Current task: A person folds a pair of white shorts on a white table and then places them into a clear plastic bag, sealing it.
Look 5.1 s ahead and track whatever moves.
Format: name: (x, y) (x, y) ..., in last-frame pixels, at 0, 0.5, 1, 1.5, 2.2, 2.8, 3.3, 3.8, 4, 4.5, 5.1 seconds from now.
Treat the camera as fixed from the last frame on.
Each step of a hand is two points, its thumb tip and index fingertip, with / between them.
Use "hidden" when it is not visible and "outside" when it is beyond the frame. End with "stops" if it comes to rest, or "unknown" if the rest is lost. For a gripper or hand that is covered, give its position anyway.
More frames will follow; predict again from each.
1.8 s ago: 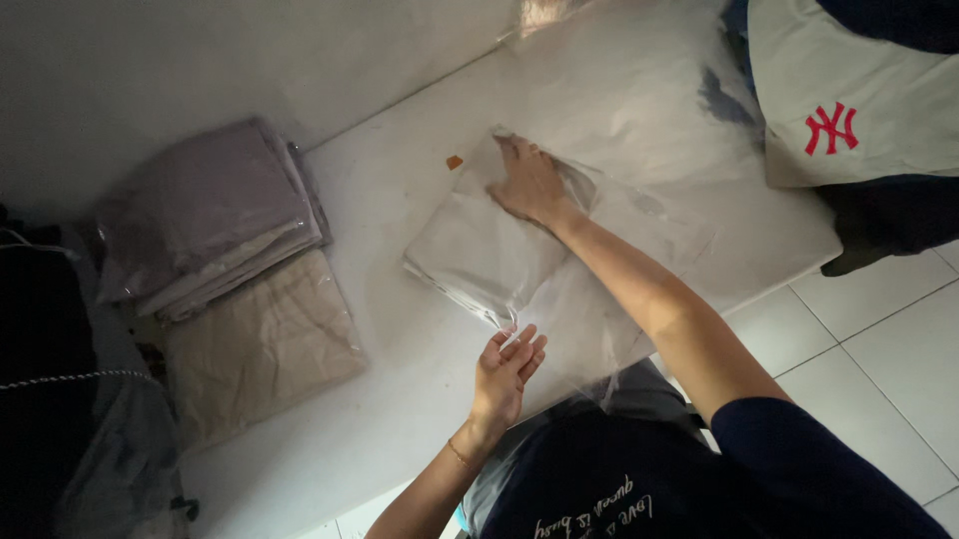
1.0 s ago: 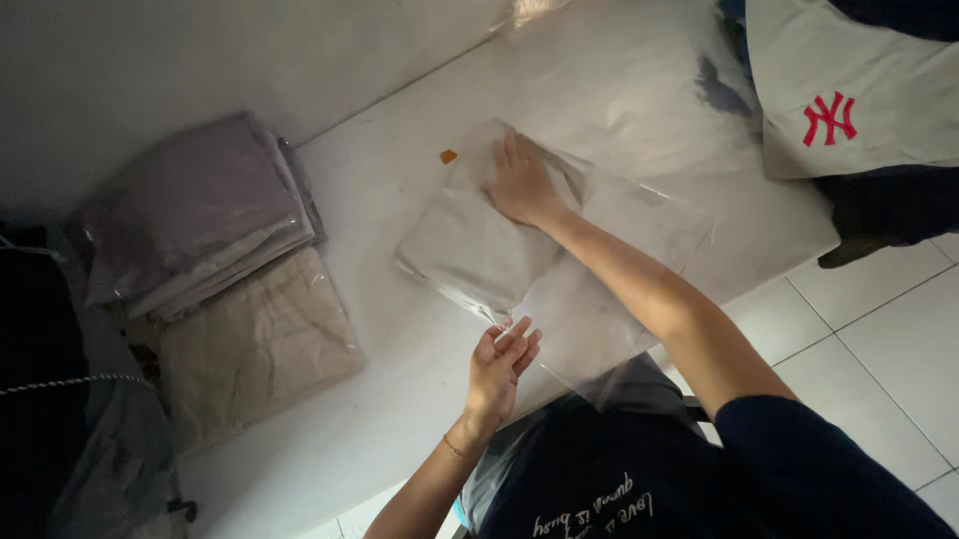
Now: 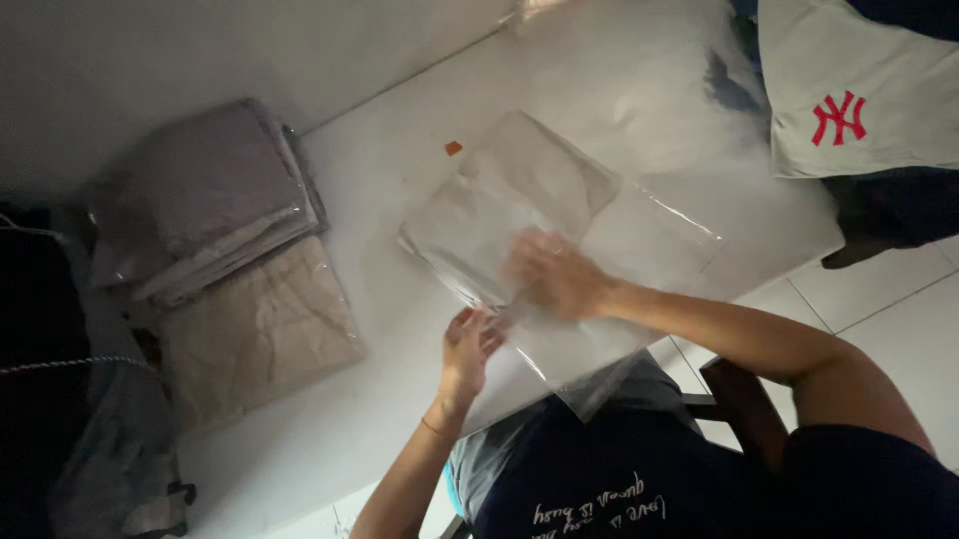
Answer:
clear plastic bag: (548, 252) (528, 258) (525, 255) (524, 261) (533, 255) stops
left hand: (484, 309)/(475, 307) (456, 301)/(455, 307) (483, 314)/(464, 282) (484, 246)/(470, 223) (524, 209)/(508, 181) stops
right hand: (517, 293)/(500, 261) (532, 271)/(521, 232) (531, 261)/(565, 210) (548, 250)/(573, 202) (599, 232)/(592, 216) (602, 252)/(601, 222) (607, 222)/(613, 204) (620, 234)/(626, 214) (596, 240)/(596, 211) (608, 229)/(610, 232) (614, 241)/(623, 221)

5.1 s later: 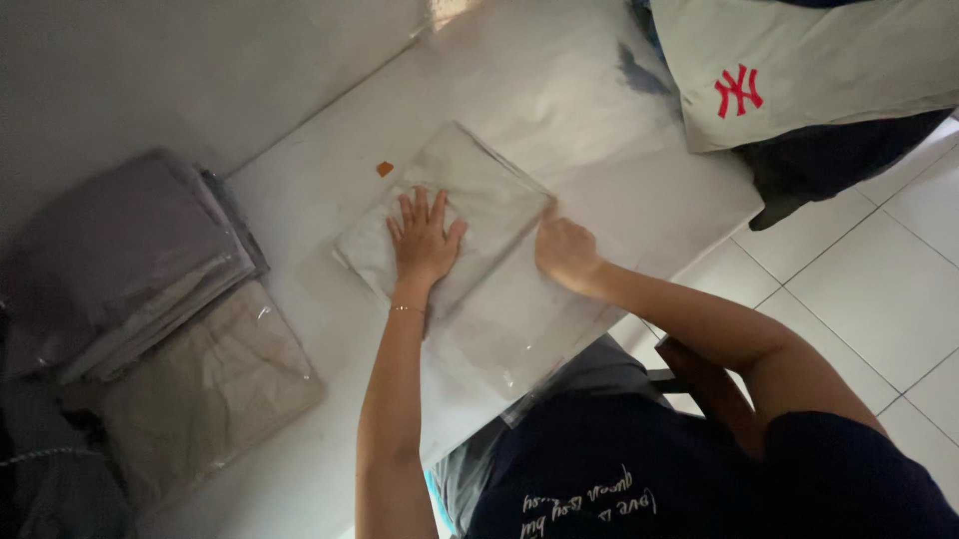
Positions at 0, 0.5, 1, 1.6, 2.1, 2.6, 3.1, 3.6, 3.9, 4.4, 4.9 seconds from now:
folded white shorts: (442, 223) (438, 225) (427, 229) (422, 234) (418, 296) (449, 303) (450, 300) (427, 288) (407, 270) (410, 282) (414, 280)
clear plastic bag: (475, 259) (479, 263) (473, 263) (463, 270) (431, 296) (433, 259) (442, 265) (462, 271) (455, 258) stops
left hand: (461, 217)/(441, 193) (438, 225)/(421, 197) (414, 318)/(407, 329) (387, 332)/(388, 322) (287, 340)/(313, 332) (331, 285)/(321, 289) (412, 303)/(385, 283) (380, 342)/(382, 323) (433, 328)/(412, 297) (453, 340)/(439, 311) (480, 348)/(467, 312)
right hand: (547, 234)/(554, 212) (555, 330)/(562, 334) (527, 199)/(544, 188) (548, 206)/(520, 199) (528, 192)/(520, 183) (492, 199)/(503, 202) (517, 211)/(524, 198) (596, 340)/(592, 326) (530, 226)/(530, 221) (514, 253)/(507, 240) (498, 274)/(482, 255)

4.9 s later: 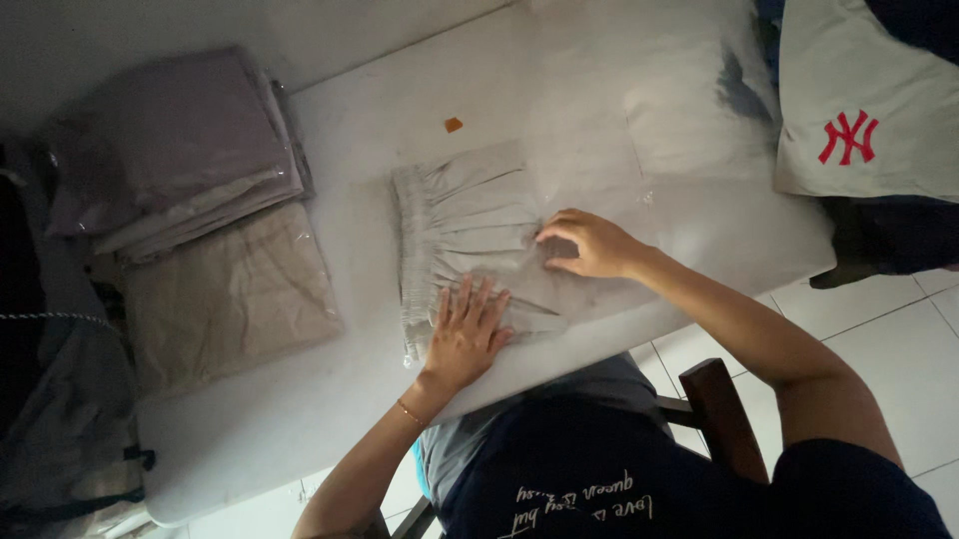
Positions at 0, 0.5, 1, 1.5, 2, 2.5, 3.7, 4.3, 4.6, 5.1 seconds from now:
folded white shorts: (477, 247) (444, 212) (438, 207) (438, 207) (438, 207) (438, 207) (426, 208) (428, 239) (461, 287) (497, 299)
clear plastic bag: (515, 241) (482, 241) (477, 238) (476, 243) (477, 246) (476, 241) (467, 239) (469, 245) (483, 268) (501, 257)
left hand: (514, 331)/(510, 292) (406, 281)/(415, 261) (548, 331)/(544, 323) (531, 303)/(529, 299) (518, 298)/(520, 295) (524, 298)/(520, 292) (503, 274)/(503, 245) (459, 211)/(429, 196) (457, 212)/(441, 224) (481, 234)/(469, 222)
right hand: (551, 263)/(540, 239) (607, 239)/(596, 229) (599, 318)/(585, 284) (570, 299)/(572, 288) (549, 282)/(546, 282) (528, 291)/(520, 277) (487, 290)/(461, 267) (565, 366)/(576, 343) (561, 276)/(568, 257) (520, 285)/(500, 242)

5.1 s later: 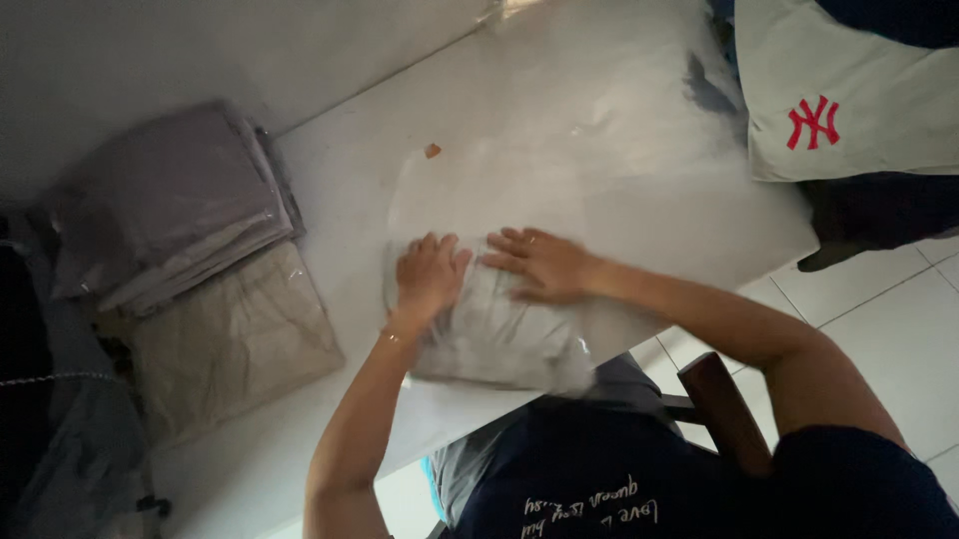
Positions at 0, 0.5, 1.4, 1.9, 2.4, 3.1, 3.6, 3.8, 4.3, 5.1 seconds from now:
folded white shorts: (487, 314) (495, 315) (492, 306) (476, 278) (436, 205) (445, 214) (445, 221) (446, 222) (448, 218) (449, 213)
clear plastic bag: (487, 273) (483, 272) (478, 274) (470, 260) (450, 231) (467, 253) (462, 252) (453, 232) (448, 218) (449, 212)
left hand: (466, 253)/(453, 242) (391, 251)/(385, 258) (379, 261)/(372, 263) (350, 235)/(340, 223) (379, 312)/(374, 312) (390, 334)/(408, 316) (410, 342)/(413, 331) (387, 317)/(390, 312) (365, 277)/(371, 283) (368, 272)/(361, 279)
right hand: (506, 299)/(484, 259) (553, 221)/(568, 211) (537, 195)/(555, 192) (542, 163)/(547, 159) (552, 204)/(553, 195) (566, 247)/(553, 239) (567, 262)/(552, 252) (559, 236)/(554, 239) (539, 191)/(544, 196) (533, 179)/(546, 180)

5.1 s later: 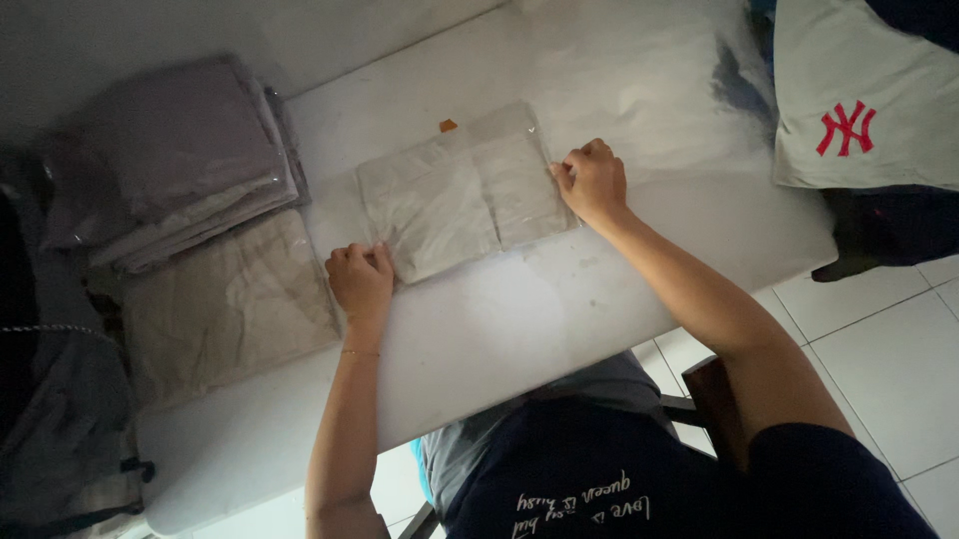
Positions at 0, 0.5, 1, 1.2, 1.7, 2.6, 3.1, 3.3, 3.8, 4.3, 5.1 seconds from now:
folded white shorts: (465, 196) (468, 191) (457, 198) (455, 194) (467, 215) (465, 220) (464, 222) (463, 221) (475, 224) (470, 218) (466, 220)
clear plastic bag: (465, 196) (468, 191) (457, 198) (455, 194) (467, 215) (465, 220) (464, 222) (463, 221) (475, 224) (470, 218) (466, 220)
left hand: (376, 250)/(368, 256) (460, 237)/(454, 201) (463, 232)/(446, 197) (446, 214)/(434, 186) (443, 193)/(426, 169) (469, 216)/(455, 186) (466, 214)/(455, 186) (466, 215)/(454, 186) (404, 202)/(406, 192) (386, 228)/(388, 223) (384, 290)/(395, 273)
right hand: (553, 169)/(566, 171) (555, 169)/(564, 167) (475, 203)/(468, 171) (466, 204)/(464, 170) (477, 202)/(472, 174) (483, 197)/(479, 168) (485, 199)/(481, 173) (484, 199)/(481, 173) (517, 149)/(516, 139) (549, 162)/(555, 160) (581, 224)/(569, 227)

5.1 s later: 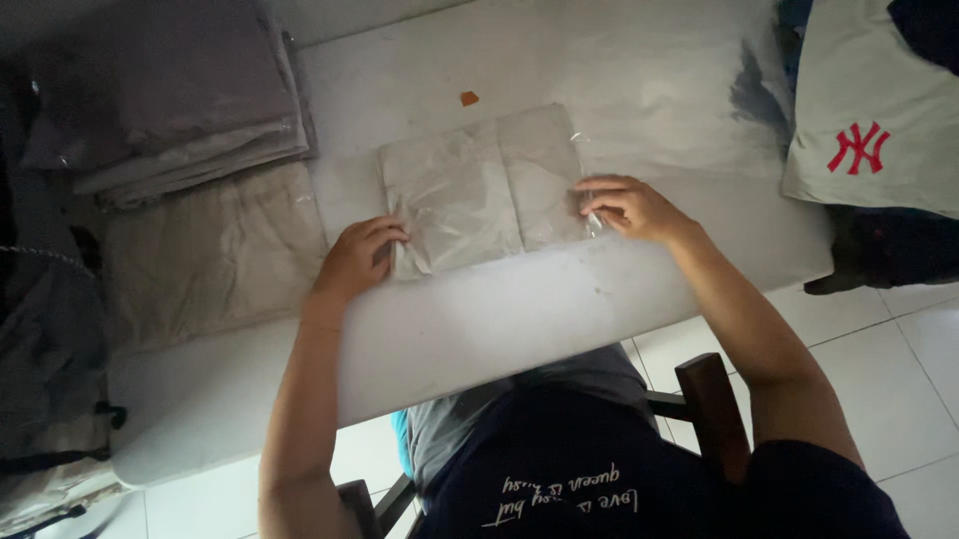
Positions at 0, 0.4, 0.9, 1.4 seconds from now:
folded white shorts: (484, 192) (457, 184) (471, 214) (475, 210)
clear plastic bag: (484, 192) (467, 181) (471, 214) (475, 210)
left hand: (391, 254)/(404, 238) (346, 210)/(349, 221) (389, 233)/(352, 203) (374, 239)/(377, 232)
right hand: (597, 209)/(586, 211) (634, 121)/(618, 127) (557, 195)/(577, 141) (575, 201)/(574, 192)

